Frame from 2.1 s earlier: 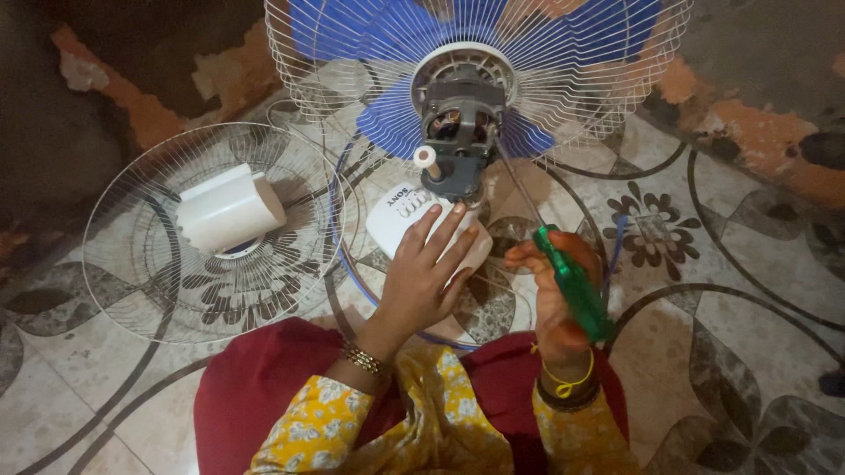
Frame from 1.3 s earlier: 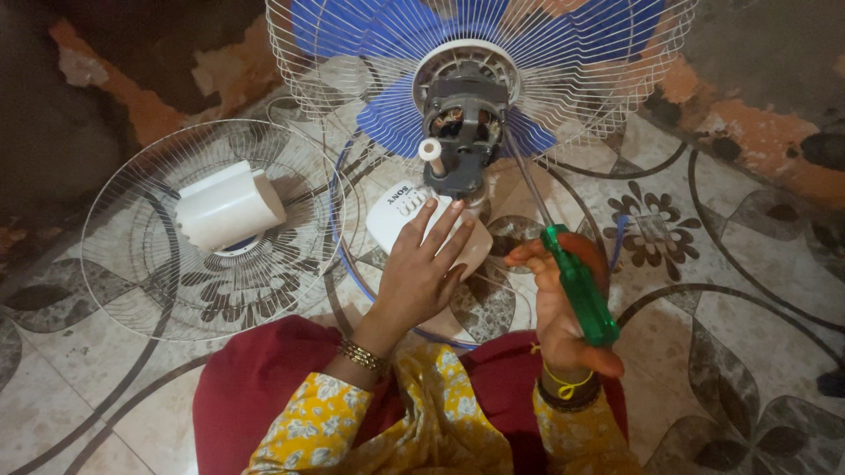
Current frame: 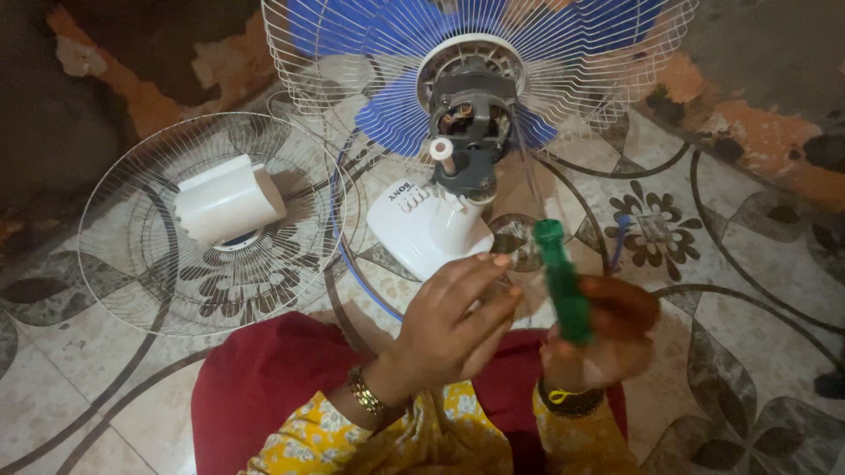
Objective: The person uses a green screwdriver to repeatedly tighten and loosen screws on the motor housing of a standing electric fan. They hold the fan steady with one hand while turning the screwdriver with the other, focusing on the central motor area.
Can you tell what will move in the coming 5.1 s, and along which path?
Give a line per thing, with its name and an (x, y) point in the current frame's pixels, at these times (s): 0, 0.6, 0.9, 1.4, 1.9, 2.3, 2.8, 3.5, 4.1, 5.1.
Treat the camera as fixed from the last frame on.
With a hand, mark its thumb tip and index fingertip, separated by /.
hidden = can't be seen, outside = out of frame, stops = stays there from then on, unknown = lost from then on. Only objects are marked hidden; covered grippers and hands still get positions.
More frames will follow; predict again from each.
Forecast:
green-handled screwdriver: (551, 239) (567, 238) (567, 231) (533, 227) (561, 219) (545, 210) (594, 222) (582, 234) (590, 237) (549, 237)
table fan with blue blades: (471, 106) (474, 110) (477, 109) (494, 114) (567, 126) (557, 119) (507, 111) (502, 108) stops
left hand: (507, 321)/(514, 292) (468, 265)/(471, 214) (449, 253)/(450, 198) (513, 292)/(539, 274) (538, 260)/(560, 245) (541, 246)/(547, 229) (536, 227)/(534, 205) (494, 230)/(504, 180) (489, 242)/(510, 189) (492, 257)/(502, 200)
right hand: (564, 337)/(599, 303) (595, 333)/(649, 335) (588, 328)/(608, 306) (525, 319)/(554, 323) (567, 298)/(592, 290) (561, 262)/(601, 252) (593, 258)/(618, 232) (586, 272)/(605, 246) (593, 277)/(644, 271) (545, 327)/(595, 293)

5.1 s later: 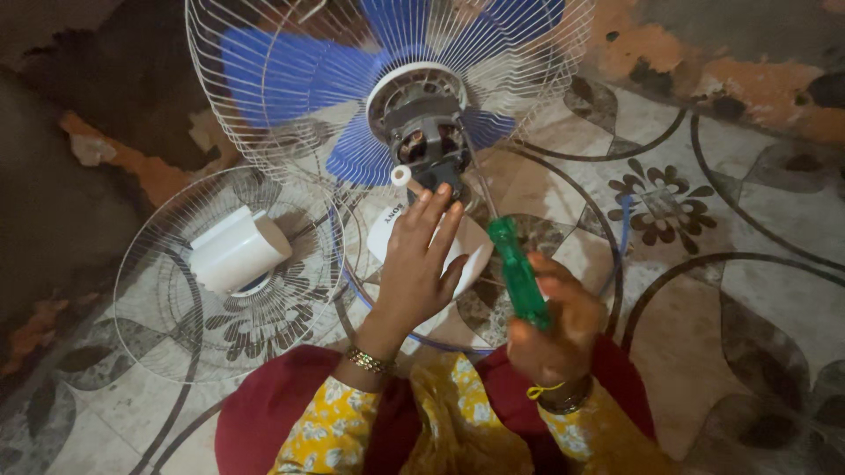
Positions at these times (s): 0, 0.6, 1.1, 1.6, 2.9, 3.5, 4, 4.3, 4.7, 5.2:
green-handled screwdriver: (502, 232) (518, 243) (533, 236) (531, 233) (538, 235) (513, 245) (530, 239) (542, 233) (539, 232) (544, 229)
left hand: (465, 259)/(458, 205) (467, 263)/(471, 209) (468, 263)/(471, 210) (468, 265)/(471, 210) (466, 263)/(470, 219) (467, 264)/(472, 215) (466, 267)/(472, 221) stops
right hand: (513, 317)/(550, 278) (548, 339)/(564, 281) (554, 300)/(604, 309) (582, 330)/(589, 278) (583, 288)/(604, 271) (512, 302)/(521, 314) (585, 343)/(588, 282) (595, 312)/(609, 278) (567, 306)/(577, 298) (619, 318)/(597, 261)

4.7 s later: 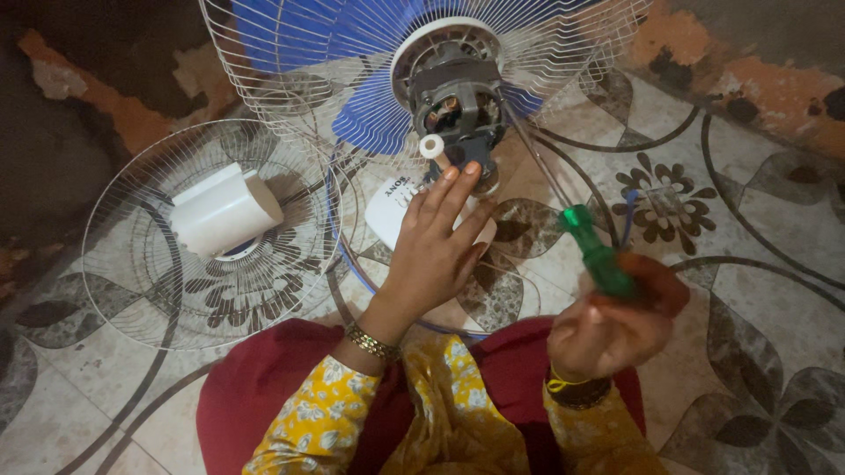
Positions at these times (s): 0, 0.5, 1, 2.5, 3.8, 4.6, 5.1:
green-handled screwdriver: (576, 219) (586, 216) (575, 221) (578, 219) (540, 234) (520, 266) (477, 257)
left hand: (482, 248)/(492, 204) (482, 247)/(494, 203) (481, 247)/(492, 202) (484, 242)/(490, 209) (500, 282)/(508, 243) (475, 257)/(464, 205) (466, 272)/(469, 206)
right hand: (601, 300)/(611, 293) (666, 318)/(637, 255) (615, 292)/(636, 267) (630, 293)/(642, 267) (529, 296)/(542, 311) (512, 361)/(530, 354) (450, 368)/(457, 349)

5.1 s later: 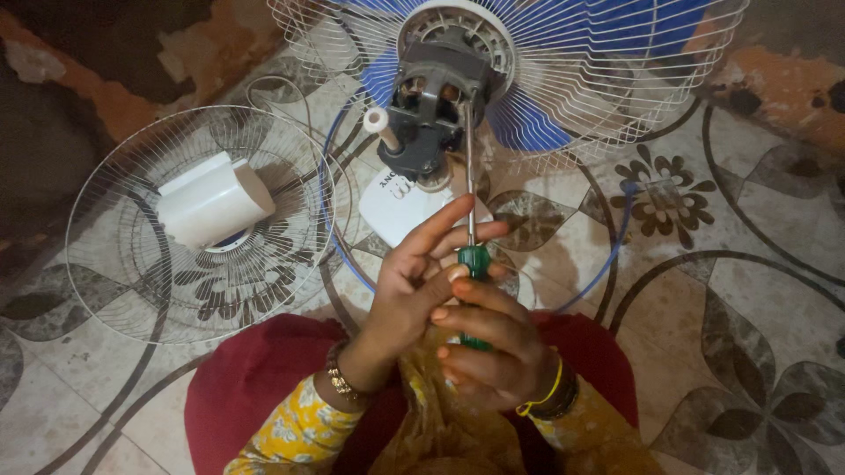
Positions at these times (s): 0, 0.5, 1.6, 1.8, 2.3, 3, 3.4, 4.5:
green-handled screwdriver: (473, 253) (472, 251) (454, 246) (444, 245) (456, 243) (462, 241) (477, 240) (509, 238)
left hand: (460, 269)/(464, 199) (458, 264)/(465, 199) (450, 278)/(452, 197) (450, 259)/(457, 192) (463, 260)/(484, 237) (447, 252)/(484, 216) (464, 256)/(496, 224) (456, 232)/(440, 172)
right hand: (444, 369)/(451, 350) (444, 367)/(450, 345) (428, 363)/(426, 352) (418, 362)/(433, 333) (431, 363)/(473, 328) (433, 364)/(490, 310) (432, 363)/(484, 316) (506, 352)/(551, 356)

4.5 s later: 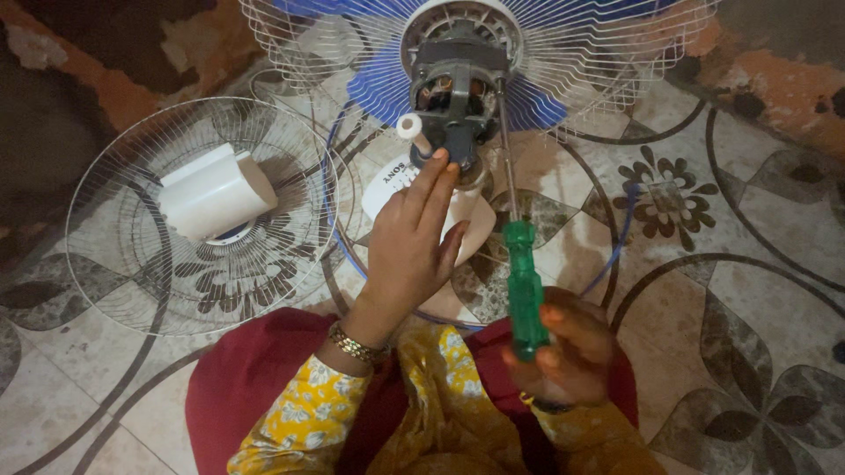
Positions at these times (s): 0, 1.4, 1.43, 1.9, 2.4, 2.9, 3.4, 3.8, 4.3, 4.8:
green-handled screwdriver: (518, 234) (512, 235) (511, 236) (518, 234) (511, 236) (494, 241) (489, 237) (493, 238) (490, 237) (483, 237)
left hand: (463, 227)/(450, 166) (460, 228)/(449, 168) (459, 229)/(448, 168) (456, 229)/(448, 165) (460, 232)/(448, 180) (490, 286)/(493, 277) (475, 277)/(505, 267) (479, 288)/(504, 250) (476, 276)/(499, 230) (479, 276)/(497, 221)
right hand: (511, 346)/(558, 349) (493, 351)/(507, 355) (499, 348)/(526, 341) (520, 333)/(531, 348) (488, 326)/(534, 361) (461, 346)/(466, 357) (474, 365)/(494, 335) (458, 353)/(518, 330) (471, 360)/(474, 335) (456, 360)/(480, 331)

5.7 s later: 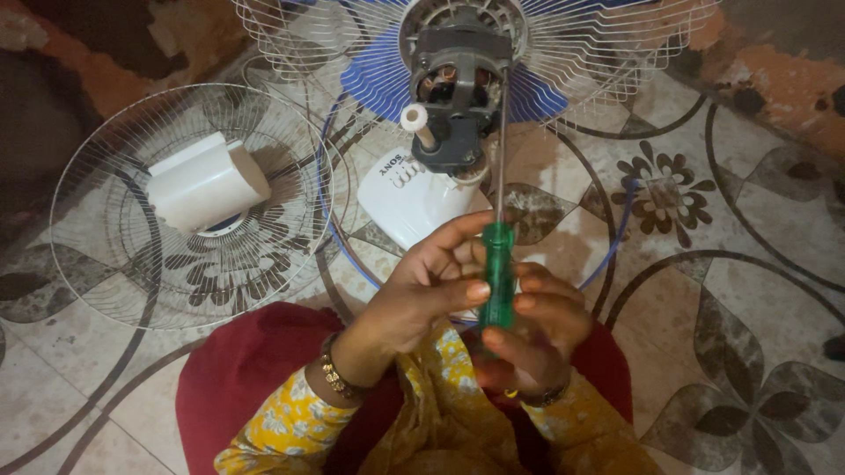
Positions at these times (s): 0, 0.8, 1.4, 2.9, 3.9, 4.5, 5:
left hand: (483, 291)/(497, 219) (474, 277)/(495, 209) (484, 280)/(498, 208) (475, 269)/(491, 211) (477, 268)/(497, 211) (477, 286)/(504, 253) (500, 304)/(504, 282)
right hand: (488, 391)/(502, 346) (481, 348)/(502, 336) (453, 352)/(503, 339) (452, 343)/(480, 333) (450, 359)/(486, 321) (494, 340)/(509, 319) (468, 337)/(515, 324)

